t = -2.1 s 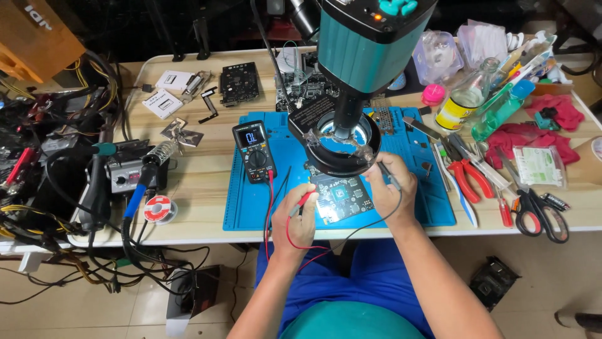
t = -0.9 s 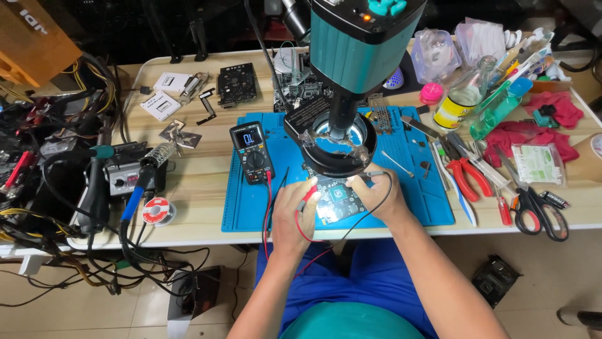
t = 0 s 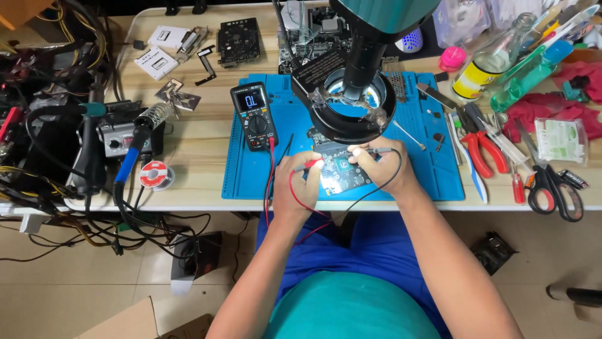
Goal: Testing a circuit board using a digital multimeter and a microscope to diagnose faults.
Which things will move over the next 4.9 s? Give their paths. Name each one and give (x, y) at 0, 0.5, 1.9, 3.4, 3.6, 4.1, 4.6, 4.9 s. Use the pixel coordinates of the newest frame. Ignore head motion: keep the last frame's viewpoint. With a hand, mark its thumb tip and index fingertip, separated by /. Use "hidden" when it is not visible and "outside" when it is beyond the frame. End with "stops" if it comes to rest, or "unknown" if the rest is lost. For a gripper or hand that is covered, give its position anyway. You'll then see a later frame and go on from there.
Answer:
right hand: (357, 150)/(353, 154) (352, 153)/(351, 154) (347, 155)/(346, 153) stops

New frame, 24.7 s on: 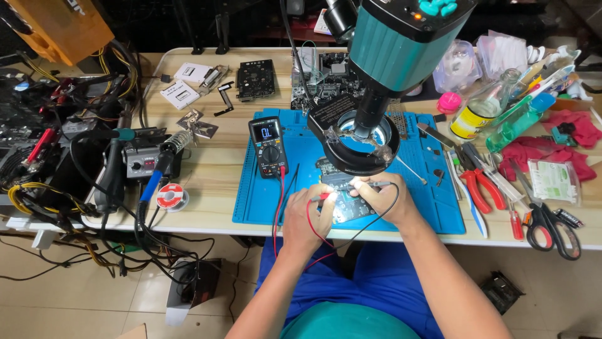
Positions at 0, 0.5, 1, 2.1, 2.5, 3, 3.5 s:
red multimeter probe: (324, 196) (324, 196) (323, 196) (322, 195) (321, 196) (337, 262) (415, 295)
black multimeter probe: (375, 185) (375, 185) (375, 184) (376, 184) (389, 182) (396, 276) (409, 276)
left hand: (335, 197)/(330, 194) (336, 197)/(330, 194) (334, 197)/(329, 193) (334, 196)/(328, 193) (333, 196)/(329, 192) (356, 258)/(359, 248) (396, 307)/(405, 303)
right hand: (355, 182)/(354, 186) (353, 183)/(354, 187) (355, 184)/(353, 188) (358, 184)/(355, 192) (367, 177)/(364, 184) (388, 275)/(382, 259) (422, 279)/(410, 275)

